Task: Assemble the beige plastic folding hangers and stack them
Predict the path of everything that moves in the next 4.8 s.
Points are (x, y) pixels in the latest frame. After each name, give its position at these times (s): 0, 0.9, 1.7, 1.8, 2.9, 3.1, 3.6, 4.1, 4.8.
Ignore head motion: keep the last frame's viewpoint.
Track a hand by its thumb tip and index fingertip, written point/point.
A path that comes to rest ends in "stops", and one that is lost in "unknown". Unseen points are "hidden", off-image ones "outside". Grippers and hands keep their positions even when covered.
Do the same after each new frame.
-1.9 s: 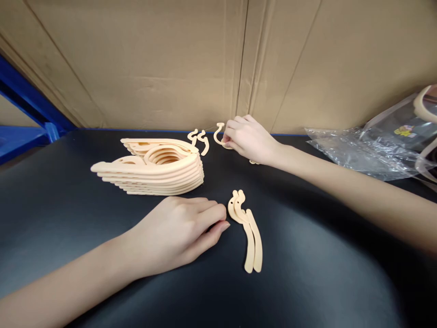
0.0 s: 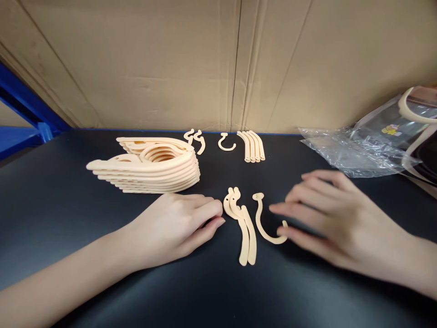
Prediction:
beige plastic hanger hook: (264, 232) (264, 233) (264, 233) (264, 233) (291, 227) (307, 144) (290, 141) (283, 161) (269, 174)
beige plastic hanger arm: (255, 145) (260, 144) (265, 172) (262, 182) (265, 184) (274, 189) (286, 181) (251, 212) (197, 214)
beige plastic hanger arm: (260, 145) (265, 143) (266, 168) (263, 176) (265, 179) (271, 182) (263, 178) stops
left hand: (218, 218)/(214, 225) (217, 218)/(212, 227) (217, 216)/(212, 225) (217, 215)/(212, 224) (237, 181)/(236, 179) (245, 182)/(240, 185) (256, 182)/(249, 183) (244, 179)/(239, 188) (231, 220)/(224, 238)
right hand: (281, 219)/(275, 209) (259, 144)/(264, 138) (276, 177)/(281, 167) (275, 184)/(279, 176) (284, 214)/(292, 216) (289, 169)/(295, 174) (284, 155)/(292, 161) (276, 177)/(284, 183) (267, 194)/(267, 194)

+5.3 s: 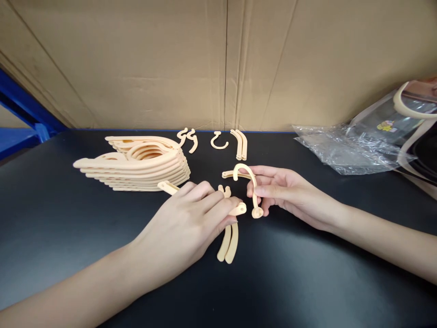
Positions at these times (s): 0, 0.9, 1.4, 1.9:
beige plastic hanger hook: (251, 175) (257, 174) (261, 171) (268, 176)
beige plastic hanger arm: (201, 200) (202, 200) (196, 202) (192, 201)
left hand: (233, 214)/(237, 210) (227, 215)/(241, 205) (224, 211)/(240, 198) (226, 212)/(233, 199)
right hand: (250, 193)/(236, 173) (251, 192)/(252, 187) (250, 190)/(254, 189) (251, 193)/(269, 195)

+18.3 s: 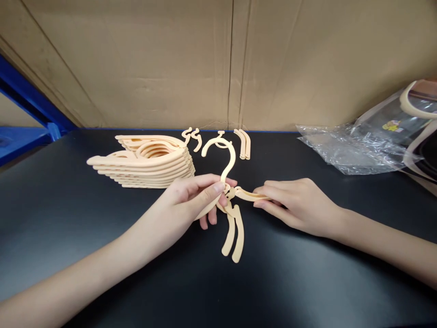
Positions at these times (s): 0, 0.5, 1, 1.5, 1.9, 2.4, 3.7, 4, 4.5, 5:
beige plastic hanger hook: (231, 149) (243, 161) (243, 162) (244, 163) (238, 163) (235, 159) (238, 169) (239, 168) (242, 167) (245, 169)
beige plastic hanger arm: (202, 211) (206, 222) (203, 223) (201, 220) (200, 218) (192, 212) (197, 224) (188, 213) (187, 213) (181, 211)
beige plastic hanger arm: (263, 197) (261, 203) (263, 206) (262, 206) (261, 208) (260, 209) (261, 208) (259, 210) stops
left hand: (233, 184)/(238, 193) (239, 198)/(249, 202) (239, 201)/(248, 205) (240, 204)/(243, 212) (239, 202)/(245, 205) (235, 193)/(240, 200) (234, 200)/(243, 210) (232, 204)/(238, 218) (235, 202)/(243, 209) (238, 199)/(225, 227)
right hand: (257, 204)/(255, 202) (255, 209)/(253, 195) (257, 209)/(259, 202) (257, 211)/(260, 203) (256, 213)/(254, 205) (254, 213)/(252, 206) (254, 211)/(254, 201) (254, 214)/(252, 202) (254, 217)/(250, 208) (252, 217)/(246, 211)

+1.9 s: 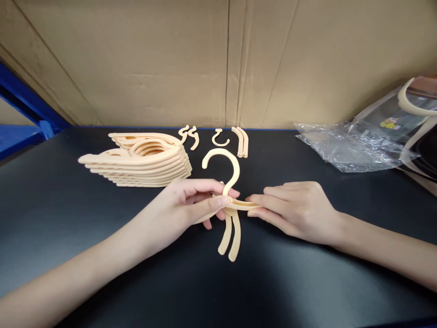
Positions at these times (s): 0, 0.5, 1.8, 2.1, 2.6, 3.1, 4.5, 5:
beige plastic hanger hook: (234, 160) (231, 157) (234, 166) (236, 166) (238, 164) (241, 166) (261, 160) (265, 177)
beige plastic hanger arm: (195, 217) (187, 211) (193, 222) (183, 212) (182, 211) (176, 209) (245, 218) (264, 187)
beige plastic hanger arm: (257, 206) (257, 207) (257, 206) (255, 208) (257, 211) (257, 211) (260, 153) (259, 166)
left hand: (235, 200)/(241, 202) (231, 191)/(236, 198) (230, 198)/(239, 208) (228, 202)/(234, 216) (231, 200)/(239, 207) (234, 197)/(221, 225) (237, 226)/(237, 221) (224, 197)/(229, 190)
right hand: (252, 211)/(252, 203) (251, 211)/(249, 204) (251, 209)/(251, 199) (251, 212)/(249, 200) (251, 215)/(247, 206) (249, 215)/(243, 209) (265, 180)/(271, 183) (281, 170)/(270, 174)

